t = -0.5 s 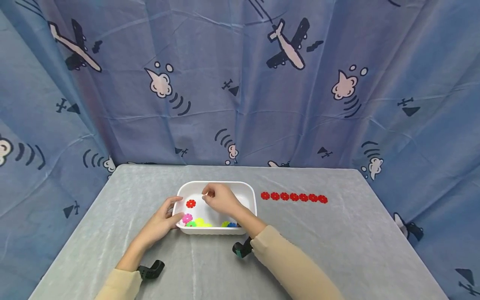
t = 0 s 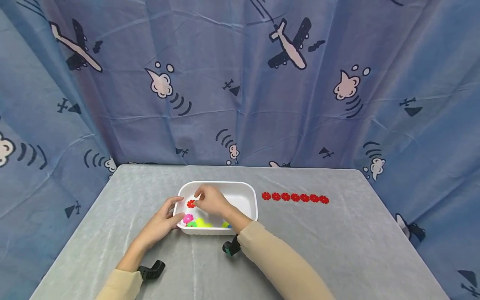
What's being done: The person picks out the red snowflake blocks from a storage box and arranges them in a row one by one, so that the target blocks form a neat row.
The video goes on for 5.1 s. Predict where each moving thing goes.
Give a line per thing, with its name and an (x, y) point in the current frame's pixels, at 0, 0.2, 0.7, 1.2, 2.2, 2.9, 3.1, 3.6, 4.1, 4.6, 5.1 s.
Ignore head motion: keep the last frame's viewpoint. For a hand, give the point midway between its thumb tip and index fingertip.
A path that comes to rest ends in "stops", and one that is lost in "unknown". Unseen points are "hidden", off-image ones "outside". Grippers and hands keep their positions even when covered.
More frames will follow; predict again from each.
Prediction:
red snowflake block: (191, 204) (191, 204) (191, 204) (192, 205) (195, 204) (209, 201) (219, 197) (252, 191) (290, 191) (321, 193) (331, 197)
right hand: (204, 200) (203, 202) (202, 204) (202, 206) (205, 204) (220, 201) (229, 198) (261, 190) (299, 191) (330, 190) (341, 194)

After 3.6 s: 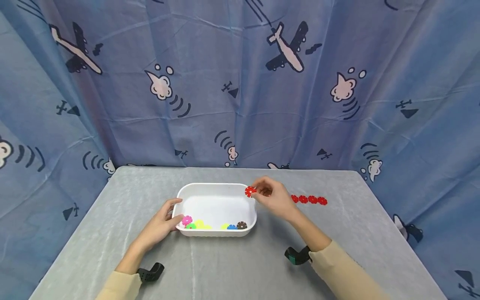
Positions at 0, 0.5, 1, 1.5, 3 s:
red snowflake block: (251, 192) (289, 192) (319, 194) (330, 197) hidden
right hand: (260, 191) (298, 192) (329, 191) (339, 195) (330, 192)

